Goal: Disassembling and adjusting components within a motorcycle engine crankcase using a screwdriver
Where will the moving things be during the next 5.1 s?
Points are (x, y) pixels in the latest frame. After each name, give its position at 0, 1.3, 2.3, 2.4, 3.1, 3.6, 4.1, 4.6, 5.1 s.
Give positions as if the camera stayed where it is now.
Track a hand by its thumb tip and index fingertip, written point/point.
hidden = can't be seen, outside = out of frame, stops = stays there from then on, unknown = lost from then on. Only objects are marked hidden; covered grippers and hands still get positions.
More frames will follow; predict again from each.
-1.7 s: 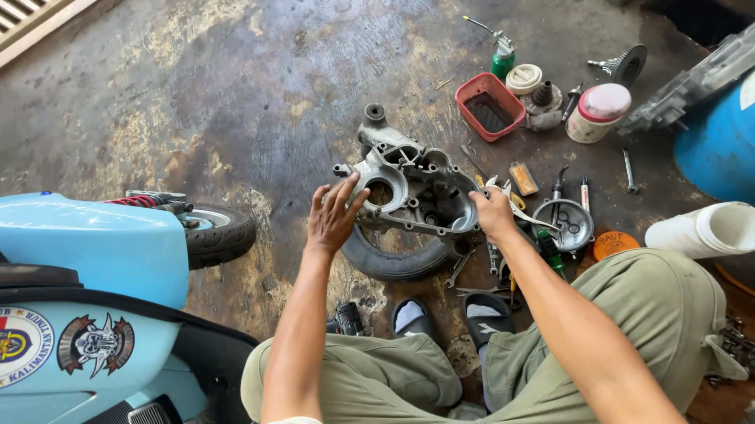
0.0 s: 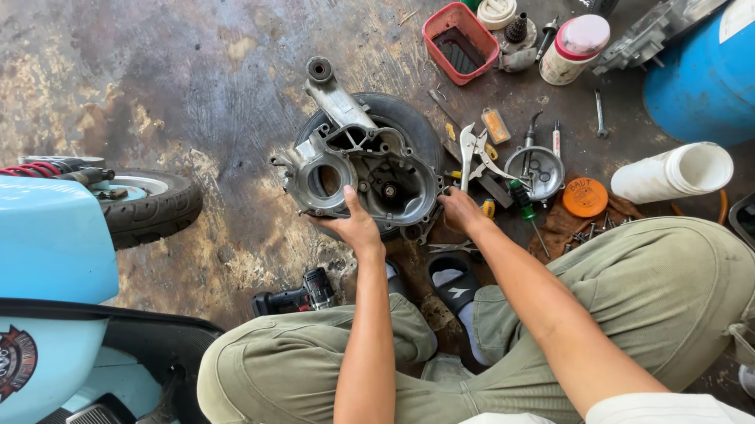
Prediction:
silver locking pliers: (475, 155) (475, 145) (448, 184) stops
right hand: (449, 209)/(442, 202) (459, 177)/(470, 150) (450, 157)/(449, 154) (446, 127)/(442, 130) (430, 206)/(446, 172) (452, 160)/(420, 159) (468, 180)/(448, 185) (456, 169)/(444, 150) (440, 185)/(448, 176)

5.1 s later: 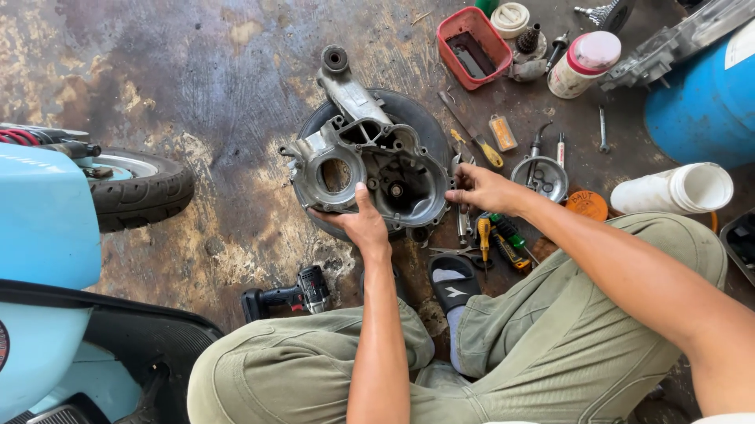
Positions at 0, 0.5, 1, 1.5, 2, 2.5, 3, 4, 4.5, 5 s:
silver engine crankcase half: (368, 165) (366, 167) (366, 170) (365, 169) (364, 169) (366, 165) (359, 148) (376, 147) (374, 148) (377, 138)
metal file with yellow handle: (472, 131) (472, 131) (472, 131) (472, 131) (472, 131) (472, 131) (463, 114) (460, 129) (461, 131) (466, 131)
left hand: (364, 182)/(313, 205) (361, 185)/(313, 206) (358, 180)/(311, 206) (357, 182)/(310, 205) (356, 180)/(309, 205) (357, 176)/(312, 203) (351, 163)/(308, 186) (383, 162)/(317, 186) (409, 165)/(383, 145) (441, 184)/(437, 141)
right hand: (449, 194)/(456, 186) (450, 180)/(453, 190) (452, 188)/(452, 190) (445, 196)/(451, 191) (447, 182)/(450, 191) (478, 128)/(473, 136) (472, 135)/(476, 110) (443, 169)/(462, 152) (447, 170)/(464, 152) (452, 167)/(468, 151)

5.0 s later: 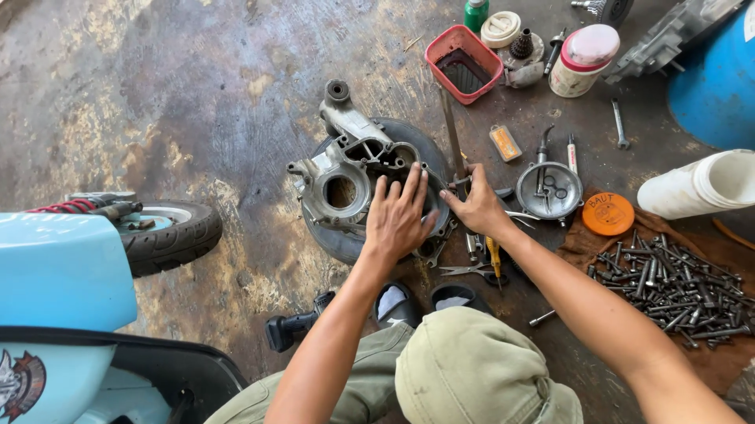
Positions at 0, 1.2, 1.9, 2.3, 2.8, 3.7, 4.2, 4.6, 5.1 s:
metal file with yellow handle: (457, 155) (464, 228) (461, 210) (457, 196) (453, 197) (453, 217) (454, 199) (455, 210) (451, 202)
left hand: (433, 214)/(424, 172) (418, 219)/(421, 162) (417, 218)/(421, 162) (417, 219)/(420, 162) (419, 221)/(420, 162) stops
right hand: (446, 194)/(462, 174) (461, 260)/(458, 222) (457, 240)/(456, 201) (452, 224)/(448, 185) (450, 220)/(445, 187) (449, 233)/(445, 200) (450, 218)/(445, 187) stops

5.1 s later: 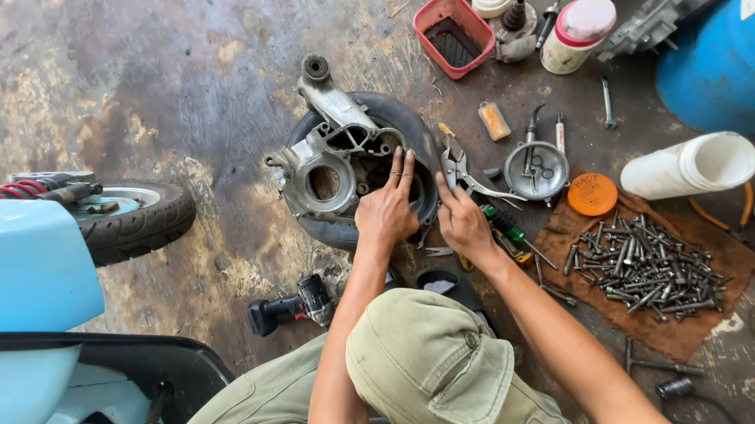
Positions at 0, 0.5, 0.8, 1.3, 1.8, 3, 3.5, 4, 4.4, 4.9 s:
metal file with yellow handle: (444, 188) (445, 205) (443, 195) (445, 217) (443, 200) (445, 189) (441, 214) (445, 198) (447, 190) (445, 186)
right hand: (445, 208)/(435, 175) (444, 220)/(435, 186) (443, 216)/(434, 182) (444, 230)/(437, 196) (442, 220)/(435, 185) (443, 209)/(440, 173) (437, 226)/(434, 190) (442, 217)/(437, 180) (443, 212)/(438, 176) (444, 208)/(440, 172)

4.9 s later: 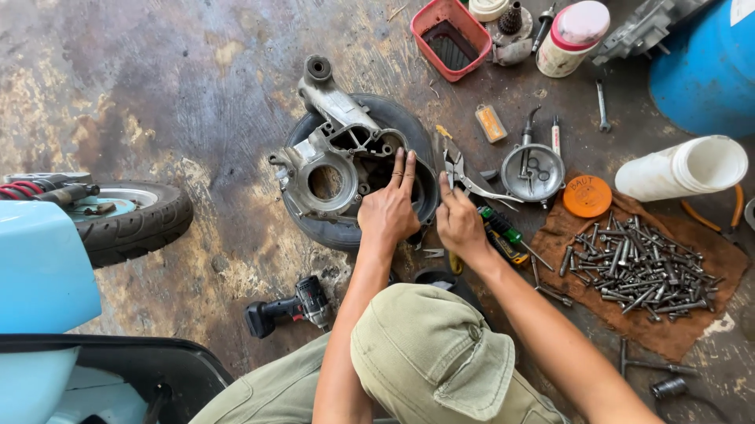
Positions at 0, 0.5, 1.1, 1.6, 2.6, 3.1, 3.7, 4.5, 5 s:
metal file with yellow handle: (445, 188) (439, 217) (443, 194) (438, 218) (439, 217) (443, 196) (443, 212) (455, 194) (462, 176)
right hand: (444, 210)/(440, 175) (437, 230)/(432, 194) (440, 215)/(435, 179) (437, 228)/(431, 192) (436, 231)/(431, 196) (440, 215)/(435, 179) (441, 223)/(438, 188) (423, 218)/(449, 179) (440, 189)/(457, 163)

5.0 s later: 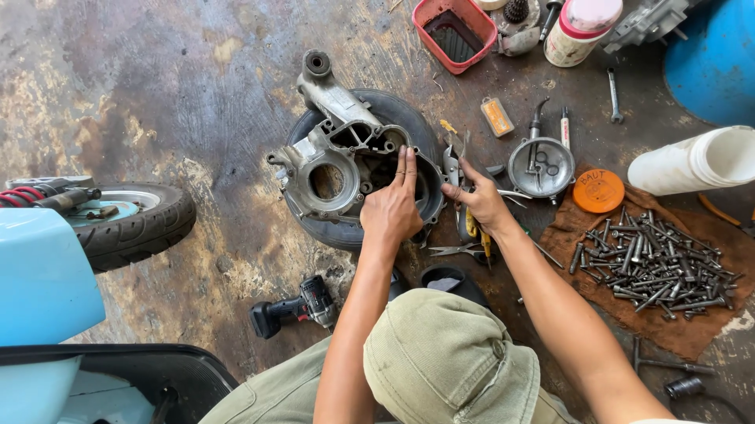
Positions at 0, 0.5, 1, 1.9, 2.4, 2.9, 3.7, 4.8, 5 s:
metal file with yellow handle: (465, 172) (464, 151) (463, 145) (467, 162) (459, 152) (441, 123) (431, 102) (455, 175) (444, 174)
left hand: (401, 215)/(408, 150) (402, 215)/(408, 151) (405, 206)/(404, 157) (326, 187)/(275, 197) (309, 178)/(280, 176) (312, 206)/(274, 197) (323, 209)/(271, 225) (376, 189)/(374, 170) (376, 189)/(375, 173)
right hand: (442, 186)/(459, 158) (430, 161)/(452, 131) (436, 141)/(439, 136) (439, 173)/(439, 166) (433, 174)/(438, 169) (419, 150)/(424, 147) (410, 132)/(413, 125) (455, 193)/(454, 158) (442, 193)/(440, 160)

